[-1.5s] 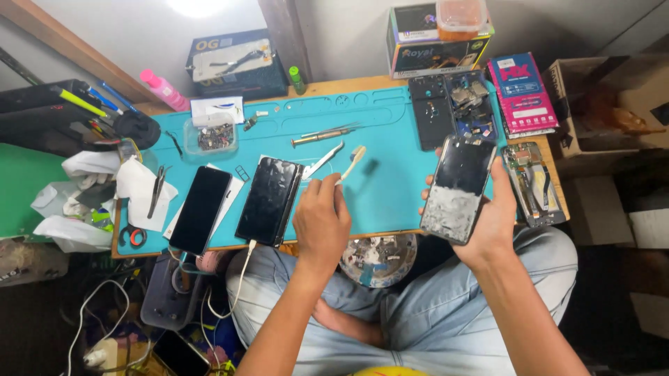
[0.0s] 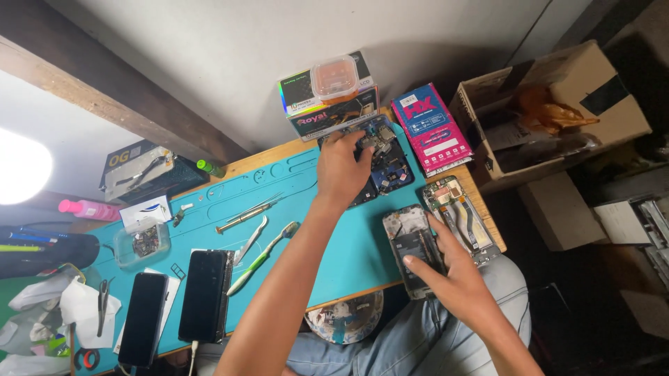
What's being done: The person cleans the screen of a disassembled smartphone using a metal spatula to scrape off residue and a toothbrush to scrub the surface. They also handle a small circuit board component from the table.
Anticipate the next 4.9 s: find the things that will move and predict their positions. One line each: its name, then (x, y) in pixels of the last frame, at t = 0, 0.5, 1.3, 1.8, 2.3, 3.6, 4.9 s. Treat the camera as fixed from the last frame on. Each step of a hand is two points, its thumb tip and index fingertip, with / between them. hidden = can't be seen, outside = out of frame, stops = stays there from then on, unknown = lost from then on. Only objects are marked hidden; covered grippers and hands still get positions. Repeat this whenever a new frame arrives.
disassembled smartphone screen frame: (415, 251) (407, 238) (405, 244) stops
small circuit board: (376, 134) (376, 137) (361, 236) (437, 230) (446, 227) (310, 278) (290, 317)
left hand: (371, 148)/(363, 130) (371, 143)/(365, 139) (340, 240)/(344, 231) (375, 202)/(379, 196) (383, 192)/(385, 185) (302, 308)/(305, 296) (280, 328)/(276, 320)
right hand: (410, 256)/(428, 214) (396, 252)/(417, 204) (388, 251)/(389, 221) (458, 229)/(449, 225) (466, 232)/(461, 216) (311, 293)/(314, 297) (300, 314)/(296, 291)

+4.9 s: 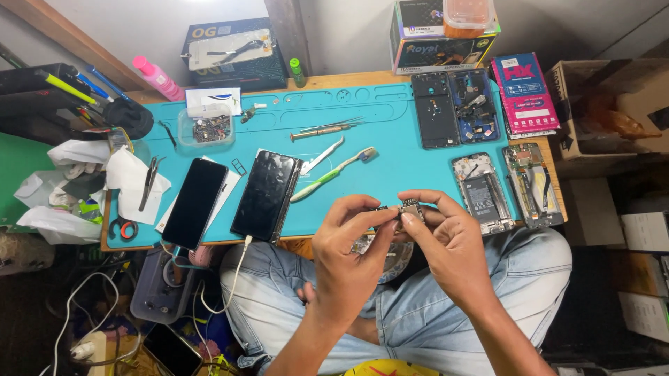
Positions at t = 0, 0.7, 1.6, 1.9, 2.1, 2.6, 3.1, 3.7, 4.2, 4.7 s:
small circuit board: (398, 213) (403, 217) (406, 213) (435, 206) (461, 201) (516, 197) (523, 194) (460, 191) (410, 211) (396, 223)
left hand: (390, 219)/(394, 209) (391, 223)/(393, 211) (398, 213)/(400, 206) (422, 203)/(423, 194) (436, 169)/(436, 161) (465, 136)/(469, 131) (478, 125)/(478, 127) (439, 177)/(434, 164) (398, 223)/(401, 217) (393, 237)/(397, 229)
right hand: (403, 215)/(397, 196) (410, 214)/(402, 206) (419, 208)/(406, 198) (443, 202)/(428, 193) (479, 200)/(469, 184) (536, 197)/(525, 184) (543, 196)/(532, 182) (479, 191)/(471, 174) (425, 208)/(412, 192) (409, 233)/(398, 205)

